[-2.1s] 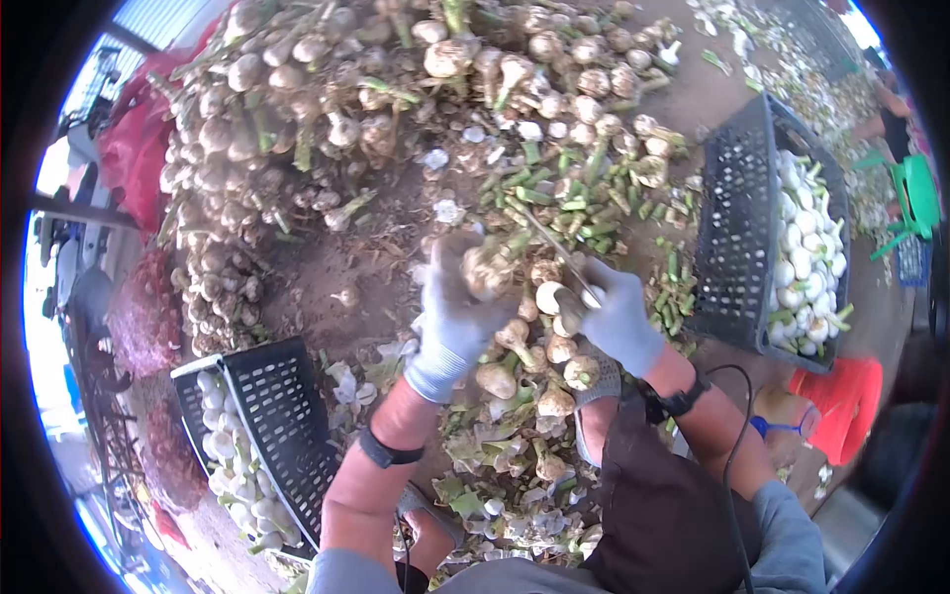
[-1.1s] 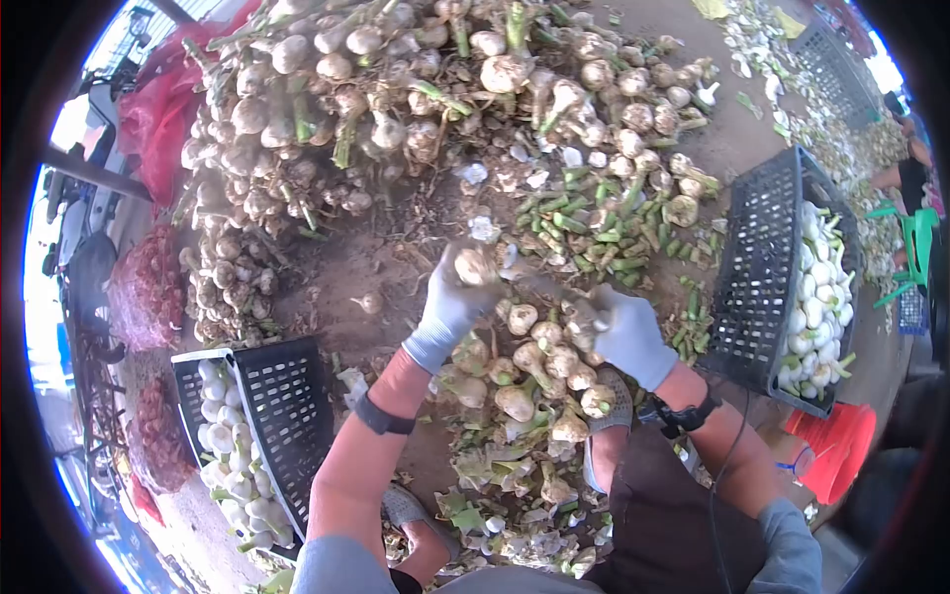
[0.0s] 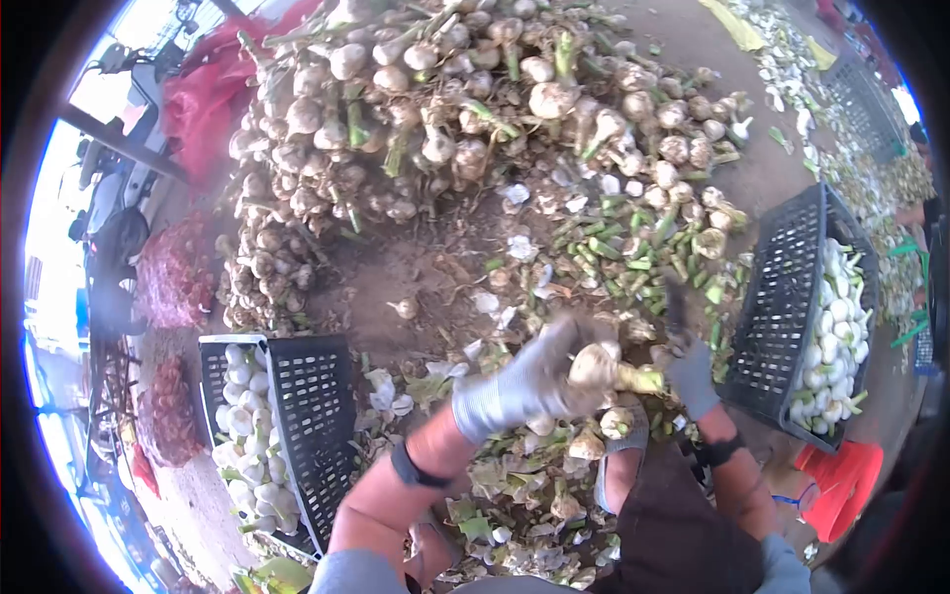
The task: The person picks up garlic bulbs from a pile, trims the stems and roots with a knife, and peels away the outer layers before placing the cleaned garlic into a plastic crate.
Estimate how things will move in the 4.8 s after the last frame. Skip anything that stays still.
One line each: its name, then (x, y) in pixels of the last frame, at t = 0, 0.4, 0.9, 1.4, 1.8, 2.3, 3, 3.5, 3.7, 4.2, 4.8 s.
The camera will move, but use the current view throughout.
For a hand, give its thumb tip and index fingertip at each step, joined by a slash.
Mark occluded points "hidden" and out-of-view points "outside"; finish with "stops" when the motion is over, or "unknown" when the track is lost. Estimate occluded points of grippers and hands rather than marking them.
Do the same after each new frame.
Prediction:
broad-bladed knife: (675, 312) (671, 285) (647, 300) (603, 329) (543, 366) (617, 337) (615, 293) hidden hidden (791, 335) (694, 285)
garlic bulb: hidden (386, 205) (496, 288) (521, 319) (566, 335) (550, 351) hidden hidden hidden hidden hidden
left hand: (606, 393)/(607, 343) (408, 203)/(399, 204) (502, 307)/(489, 270) (525, 342)/(516, 298) (580, 354)/(575, 319) (578, 374)/(551, 328) (544, 349)/(555, 317) (540, 334)/(534, 286) (554, 331)/(544, 296) (560, 362)/(562, 331) (574, 238)/(569, 179)
right hand: (652, 354)/(662, 334) (653, 336)/(666, 329) (632, 352)/(638, 335) (616, 365)/(621, 349) (590, 367)/(596, 355) (601, 369)/(620, 364) (601, 363)/(601, 345) (908, 400)/(905, 400) (903, 459)/(904, 457) (773, 355)/(783, 312) (666, 335)/(662, 322)

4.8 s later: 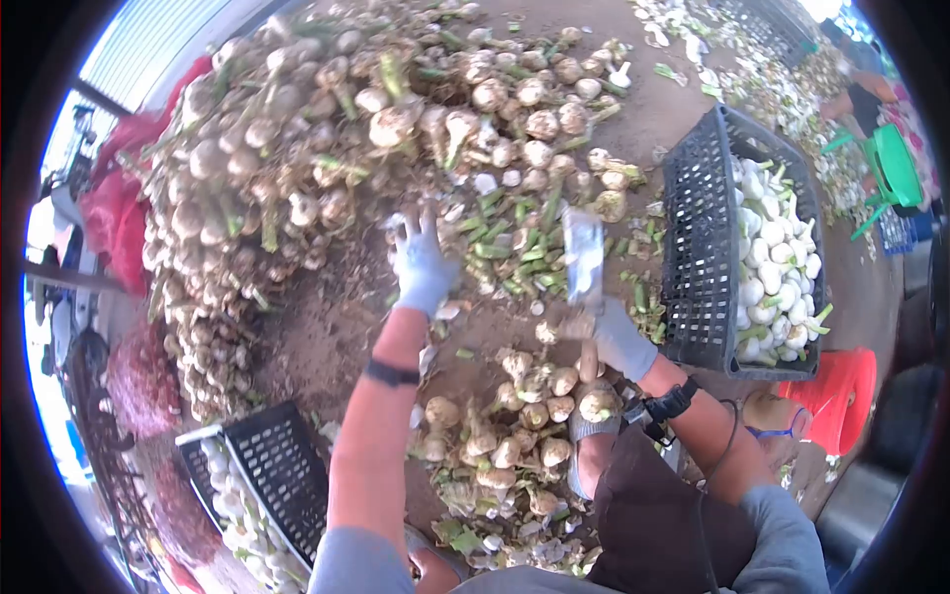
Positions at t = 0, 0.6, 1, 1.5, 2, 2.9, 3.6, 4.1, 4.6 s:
broad-bladed knife: (583, 264) (632, 139) (501, 176) (552, 236) (472, 381) (561, 351) (509, 327) (528, 290) (561, 310)
garlic bulb: hidden hidden hidden (414, 320) (461, 348) (469, 393) hidden hidden hidden
garlic bulb: hidden hidden hidden (429, 295) (429, 295) (429, 295) (456, 319) (497, 386) (520, 393)
left hand: (452, 254)/(428, 199) (553, 269)/(555, 234) (467, 363)/(461, 329) (421, 346)/(404, 302) (466, 370)/(464, 329) (499, 412)/(476, 369) (472, 339)/(445, 288) (519, 399)/(506, 347) (545, 420)/(533, 366)
right hand: (566, 325)/(559, 312) (616, 163)/(612, 164) (473, 217)/(474, 204) (535, 279)/(534, 285) (518, 380)/(519, 366) (552, 370)/(550, 352) (542, 348)/(550, 335) (563, 331)/(572, 316) (578, 357)/(576, 333)

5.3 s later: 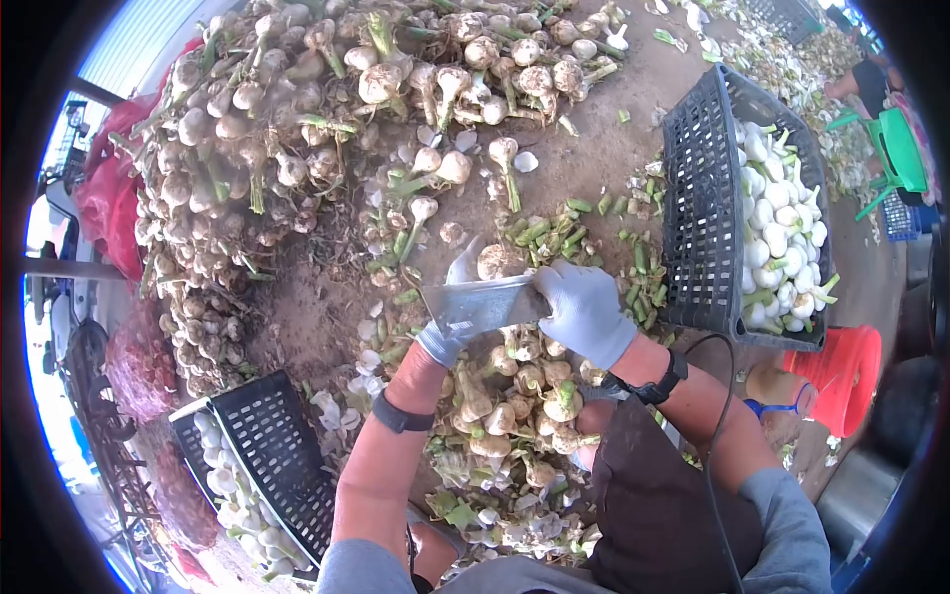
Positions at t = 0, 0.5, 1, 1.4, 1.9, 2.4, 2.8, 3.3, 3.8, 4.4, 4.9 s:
broad-bladed knife: (487, 304) (526, 283) (543, 261) (474, 343) (475, 347) (553, 289) (557, 240) (563, 217) (544, 234) (514, 258) (534, 266)
garlic bulb: (500, 263) (453, 279) (438, 297) (479, 299) (491, 307) (459, 328) hidden hidden hidden hidden hidden
garlic bulb: (423, 208) (423, 208) (423, 208) (423, 208) (423, 208) (423, 208) (421, 203) (455, 274) (486, 321) (462, 359) (424, 325)
left hand: (504, 275)/(514, 244) (487, 297)/(474, 252) (440, 298)/(448, 299) (497, 306)/(470, 265) (514, 327)/(491, 269) (495, 334)/(457, 291) (433, 225)/(419, 193) (446, 305)/(461, 242) (481, 342)/(471, 286) (480, 358)/(464, 314) (442, 346)/(438, 304)
right hand: (539, 306)/(545, 291) (533, 317)/(550, 303) (542, 306)/(558, 299) (532, 335)/(533, 319) (528, 336)/(536, 321) (543, 322)/(551, 314) (557, 290)/(567, 279) (526, 288)/(524, 273) (499, 322)/(488, 292) (491, 357)/(475, 332) (514, 313)/(527, 297)

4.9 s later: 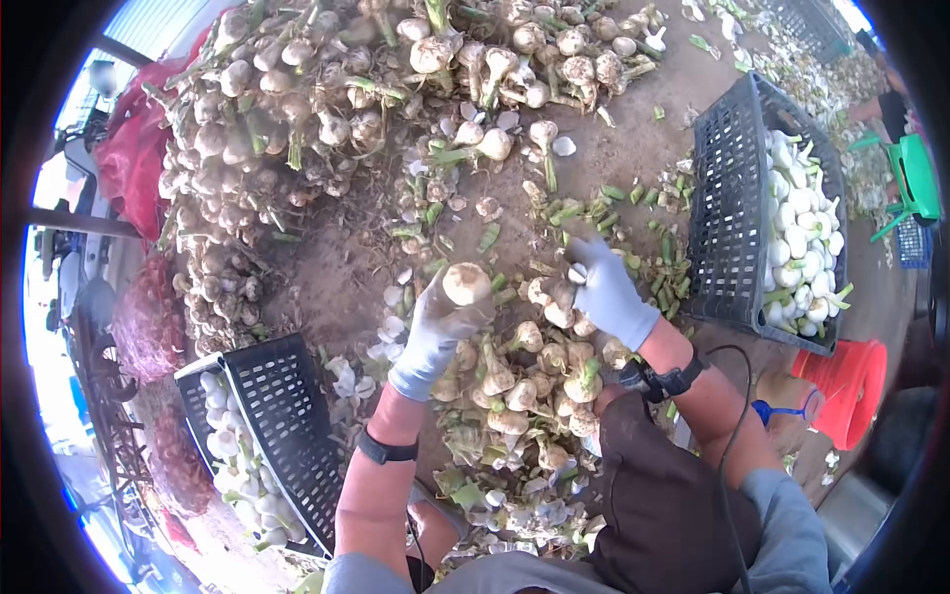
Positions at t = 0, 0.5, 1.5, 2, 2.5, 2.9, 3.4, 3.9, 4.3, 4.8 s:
broad-bladed knife: (576, 238) (485, 321) (600, 199) (522, 253) (600, 225) (613, 211) (599, 183) (625, 203) (541, 255) (605, 219)
garlic bulb: (466, 284) (501, 271) hidden hidden hidden hidden hidden hidden hidden hidden
garlic bulb: (494, 144) (494, 144) (493, 134) (536, 208) (531, 231) (572, 266) hidden hidden hidden hidden
garlic bulb: (469, 134) (469, 134) (469, 134) (469, 134) (469, 134) (469, 134) (506, 174) (527, 240) (560, 212) (539, 223)
left hand: (482, 305)/(479, 266) (503, 315)/(489, 258) (485, 156)/(494, 121) (570, 226)/(555, 187) (559, 256)/(534, 186) (542, 211)/(520, 159) (503, 220)/(514, 180) (541, 274)/(553, 240) (577, 239)/(565, 203) (547, 241)/(536, 200)
right hand: (553, 282)/(567, 267) (541, 308)/(546, 289) (600, 244)/(611, 239) (578, 250)/(584, 233) (588, 256)/(609, 247) (611, 260)/(617, 248) (603, 232)/(615, 224) (620, 249)/(624, 237) (598, 257)/(606, 243) (609, 258)/(618, 249)

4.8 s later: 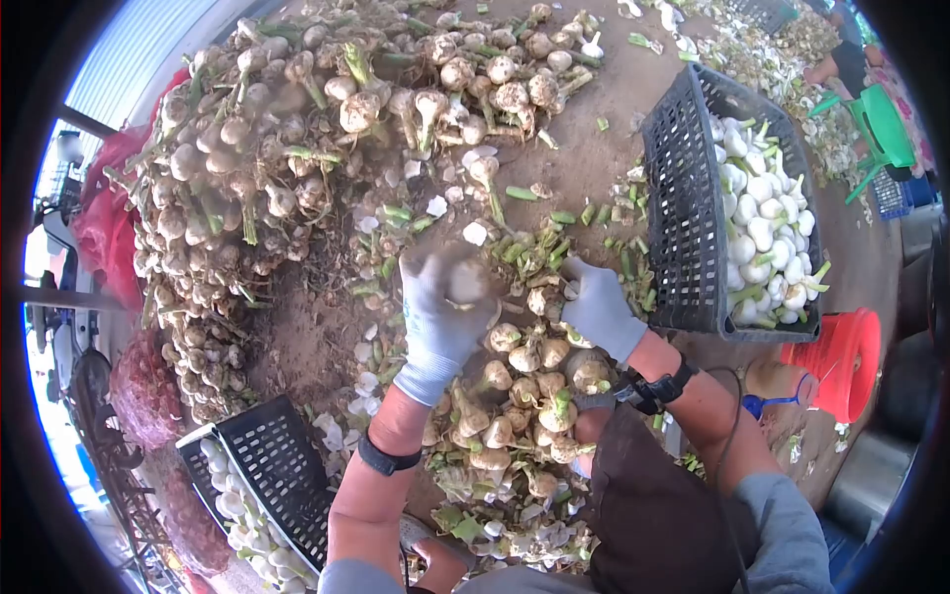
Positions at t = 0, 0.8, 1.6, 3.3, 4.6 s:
broad-bladed knife: (546, 255) (570, 215) (566, 235) (539, 235) (558, 244)
garlic bulb: (484, 168) (486, 186) (480, 256) hidden hidden
large garlic bulb: (359, 113) (359, 113) (359, 113) (508, 310) hidden
garlic bulb: hidden hidden hidden (412, 209) (475, 254)
left hand: (484, 294)/(463, 257) (496, 209)/(488, 165) (506, 280)/(474, 231) (519, 322)/(509, 267) (492, 278)/(482, 238)
right hand: (555, 294)/(564, 283) (573, 250)/(581, 237) (565, 279)/(569, 256) (560, 282)/(572, 263) (567, 287)/(571, 274)

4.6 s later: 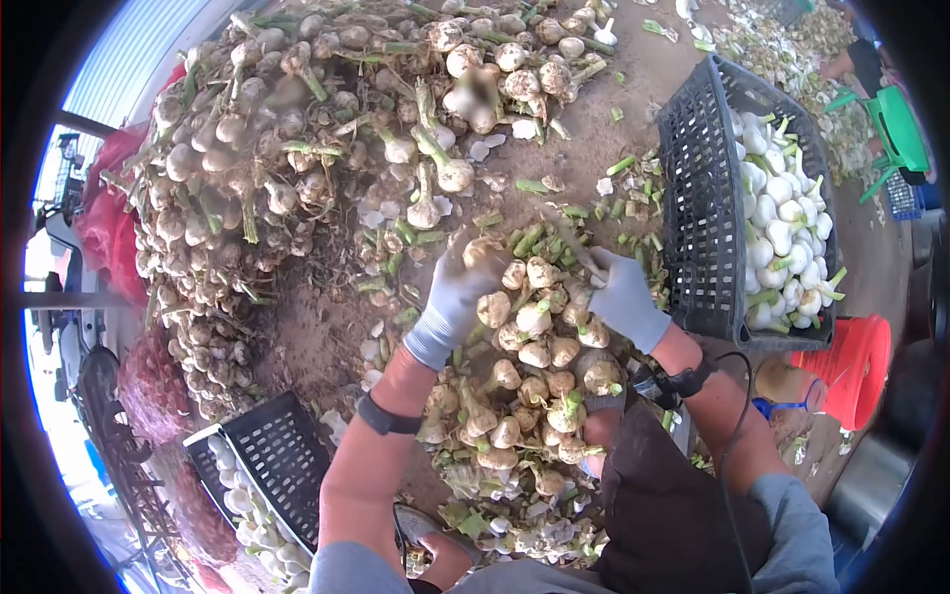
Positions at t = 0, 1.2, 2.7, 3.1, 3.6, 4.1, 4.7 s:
broad-bladed knife: (572, 244) (559, 277) (528, 249) (568, 292) (583, 226) stops
garlic bulb: (484, 255) (450, 307) hidden hidden hidden hidden hidden
garlic bulb: (423, 214) (423, 214) (482, 323) (466, 307) (567, 334) hidden hidden
garlic bulb: (454, 175) (454, 175) (454, 175) (454, 175) (435, 143) (506, 224) (484, 213)
left hand: (502, 281)/(491, 238) (486, 327)/(456, 279) (514, 347)/(493, 289) (496, 341)/(459, 285) (446, 195)/(448, 159) (507, 260)/(528, 208) (490, 232)/(493, 198)
right hand: (580, 289)/(584, 275) (551, 318)/(560, 307) (560, 287)/(570, 271) (554, 314)/(572, 307) (580, 276)/(590, 268) (577, 283)/(587, 272) (586, 276)/(590, 263)

